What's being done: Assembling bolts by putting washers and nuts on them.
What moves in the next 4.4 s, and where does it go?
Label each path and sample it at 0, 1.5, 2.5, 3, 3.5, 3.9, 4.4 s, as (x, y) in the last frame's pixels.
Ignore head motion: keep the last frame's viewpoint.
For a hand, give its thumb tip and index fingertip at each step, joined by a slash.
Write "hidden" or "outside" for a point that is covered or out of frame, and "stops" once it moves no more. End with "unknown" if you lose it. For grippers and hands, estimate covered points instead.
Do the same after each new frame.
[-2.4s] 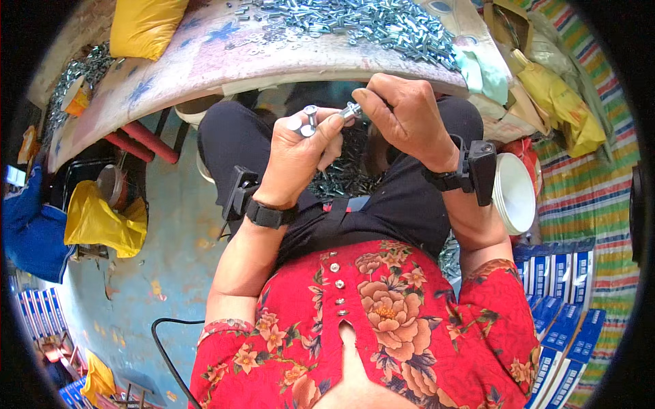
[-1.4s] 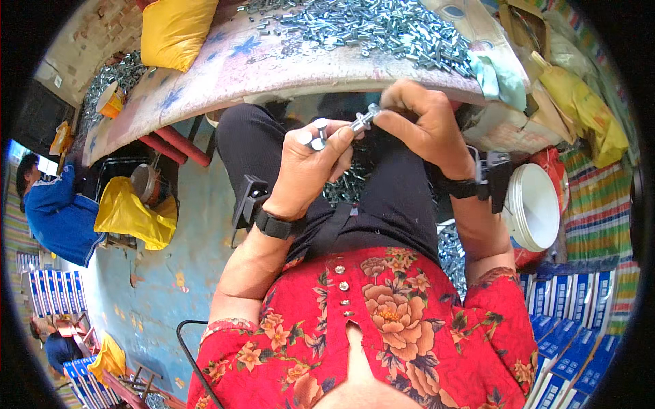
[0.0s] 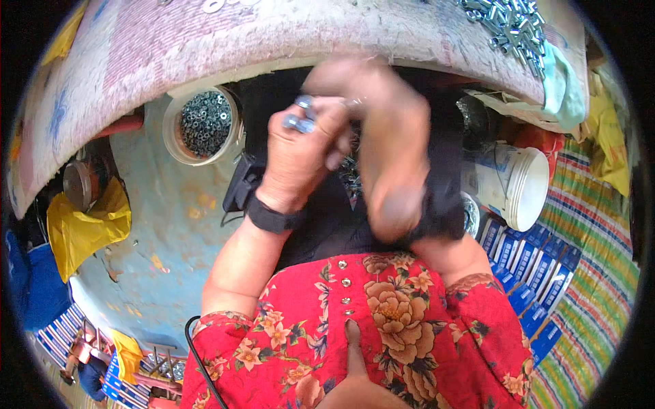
steel bolt with sleeve, washer and nut: (350, 104) (387, 141) (377, 153) hidden hidden hidden hidden
steel bolt: hidden hidden hidden (383, 148) (374, 129) (388, 120) (355, 119)
metal sleeve: hidden hidden hidden hidden hidden (418, 104) (376, 113)
left hand: (345, 108)/(355, 113) (369, 133)/(369, 150) (387, 175)/(382, 177) (382, 144)/(383, 155) (357, 133)/(367, 139) (369, 128)/(376, 136) (345, 114)/(358, 115)
right hand: (375, 169)/(349, 99) (409, 143)/(413, 133) (379, 152)/(378, 145) (411, 142)/(407, 128) (489, 32)/(497, 25) (430, 108)/(422, 95) (393, 114)/(390, 105)

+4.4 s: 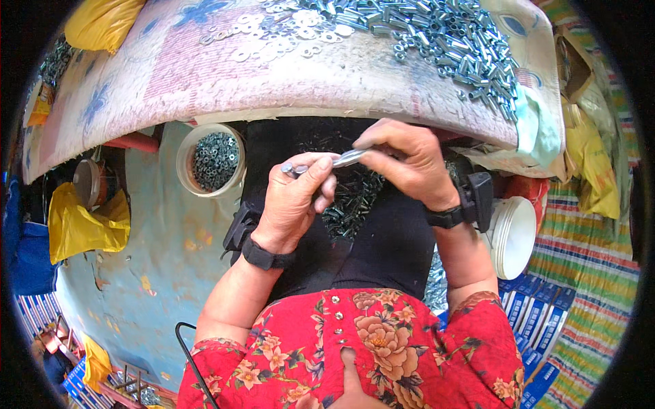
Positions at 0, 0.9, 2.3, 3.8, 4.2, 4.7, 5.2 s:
steel bolt: (334, 163) (300, 152) (358, 149) hidden (325, 147) (323, 151) (327, 157)
metal sleeve: (350, 156) (299, 154) (356, 150) hidden (322, 152) (320, 157) (323, 162)
flat steel washer: hidden hidden (379, 137) hidden (327, 144) (325, 149) (329, 155)
pile of metal sleeves and nuts: (445, 37) (445, 37) (445, 37) (432, 27) (427, 35) (426, 45) (427, 40)
left hand: (325, 157)/(337, 160) (288, 159)/(302, 156) (344, 156)/(355, 144) unknown
right hand: (364, 157)/(361, 149) (344, 40)/(348, 39) (383, 132)/(370, 130) (416, 33)/(448, 24) (368, 45)/(381, 32) (460, 105)/(472, 97) (404, 43)/(428, 21)

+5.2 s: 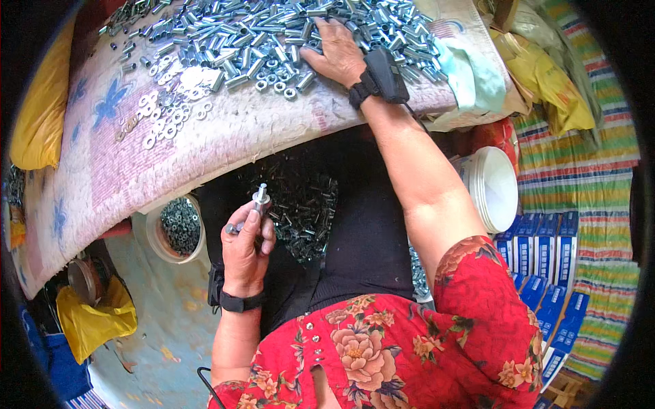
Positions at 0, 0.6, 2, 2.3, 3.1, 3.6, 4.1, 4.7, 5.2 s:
steel bolt: (260, 200) (260, 203) (256, 204) (258, 204) (268, 189) (296, 205) (263, 211) (270, 231) hidden
metal sleeve: (258, 207) (258, 209) (255, 210) (257, 210) (266, 192) (292, 210) (262, 214) hidden hidden
flat steel washer: (261, 197) (261, 201) (257, 200) (259, 201) (271, 183) (300, 202) (264, 205) hidden hidden
steel hex nut: hidden hidden hidden (318, 72) (273, 174) (301, 210) (268, 197) hidden hidden
pile of metal sleeves and nuts: (317, 39) (306, 29) (336, 48) stops
left hand: (254, 209)/(266, 203) (254, 213)/(266, 206) (249, 213)/(261, 205) (251, 213)/(265, 206) (260, 202)/(274, 194) (286, 223)/(296, 211) (253, 217)/(272, 216) (232, 196)/(274, 179) (269, 211)/(283, 215)
right hand: (301, 50)/(318, 16) (224, 92)/(240, 37) (309, 67)/(294, 60) (319, 74)/(305, 57) (278, 179)/(253, 134) (293, 176)/(261, 126) (275, 206)/(261, 187) (266, 241)/(261, 229) (345, 69)/(342, 59)

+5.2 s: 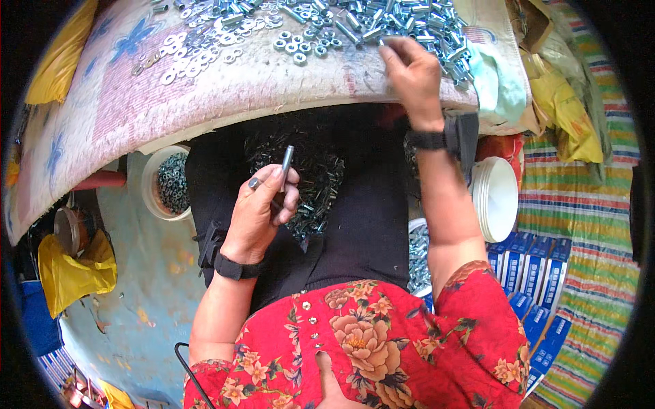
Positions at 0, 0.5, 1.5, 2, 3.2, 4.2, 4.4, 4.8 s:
steel bolt: (286, 164) (285, 157) (267, 167) (237, 162) (231, 152) (276, 141) (264, 136) (260, 139)
steel bolt: (254, 184) (250, 184) (232, 191) (210, 195) (204, 188) (236, 168) (230, 169) (227, 172)
metal sleeve: hidden (351, 58) (280, 151) (236, 164) (230, 157) (275, 143) (263, 142) (259, 143)
flat steel washer: hidden hidden hidden hidden hidden (280, 133) (266, 130) (261, 133)
left hand: (281, 171)/(294, 179) (279, 170)/(294, 176) (260, 173)/(276, 162) (228, 174)/(246, 165) (223, 166)/(243, 156) (267, 153)/(282, 135) (256, 148)/(276, 136) (250, 150)/(269, 141)
right hand: (382, 48)/(381, 40) (359, 67)/(350, 52) (257, 157)/(250, 136) (218, 55)/(216, 43) (249, 43)/(247, 39) (287, 123)/(268, 124) (280, 107)/(285, 99) (301, 64)/(314, 56)

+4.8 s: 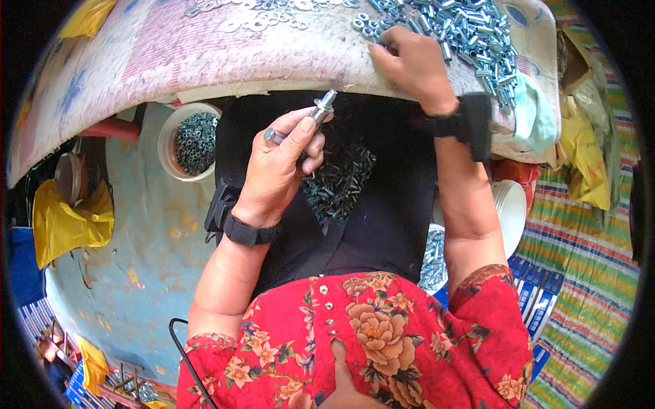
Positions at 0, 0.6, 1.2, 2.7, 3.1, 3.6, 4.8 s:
steel bolt: (320, 111) (346, 128) (365, 132) hidden hidden hidden hidden
steel bolt: (276, 137) hidden hidden (328, 133) (319, 124) (333, 141) (332, 143)
metal sleeve: (318, 116) (342, 131) (361, 134) hidden hidden hidden hidden
metal sleeve: hidden hidden hidden (388, 126) (359, 143) (346, 142) (331, 148)
flat steel washer: (323, 105) (350, 123) (368, 129) hidden hidden hidden hidden
steel hex nut: (390, 47) (366, 114) (391, 133) hidden hidden hidden hidden
left hand: (309, 120)/(328, 116) (333, 136)/(351, 135) (341, 139)/(351, 133) (318, 129)/(317, 104) (302, 121)/(301, 99) (319, 145)/(324, 133) (326, 154)/(333, 139)
right hand: (369, 48)/(381, 44) (374, 127)/(365, 113) (359, 154)/(345, 105) (391, 136)/(399, 116) (361, 154)/(373, 142) (355, 146)/(363, 142) (405, 24)/(405, 20)

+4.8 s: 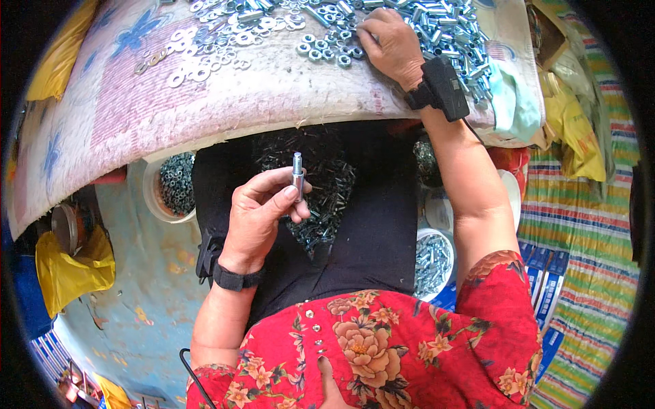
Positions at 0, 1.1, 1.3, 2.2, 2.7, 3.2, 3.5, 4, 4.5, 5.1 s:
steel bolt: (298, 178) (313, 175) (310, 155) (277, 144) (291, 146) (310, 156) (314, 158) (312, 160) (317, 174) (305, 176)
metal sleeve: (298, 184) (312, 181) (310, 156) hidden hidden hidden hidden hidden (310, 177) (296, 177)
flat steel washer: hidden hidden (314, 142) (277, 145) (291, 147) (310, 156) (315, 158) (313, 160) (321, 172) (319, 169)
steel hex nut: hidden hidden hidden hidden (355, 59) (317, 148) (323, 153) (324, 151) (335, 171) (339, 164)
left hand: (293, 192)/(299, 173) (308, 183)/(317, 175) (309, 168)/(312, 153) (281, 162)/(281, 144) (291, 163)/(293, 146) (310, 172)/(311, 159) (317, 173)/(313, 161) (316, 178)/(313, 163) (314, 189)/(313, 172) (292, 196)/(298, 167)
right hand: (361, 31)/(361, 27) (378, 45)/(378, 47) (322, 135)/(313, 131) (356, 62)/(356, 48) (346, 56)/(351, 46) (327, 152)/(318, 112) (324, 157)/(310, 115) (320, 168)/(321, 143) (336, 181)/(321, 166) (341, 180)/(337, 157)

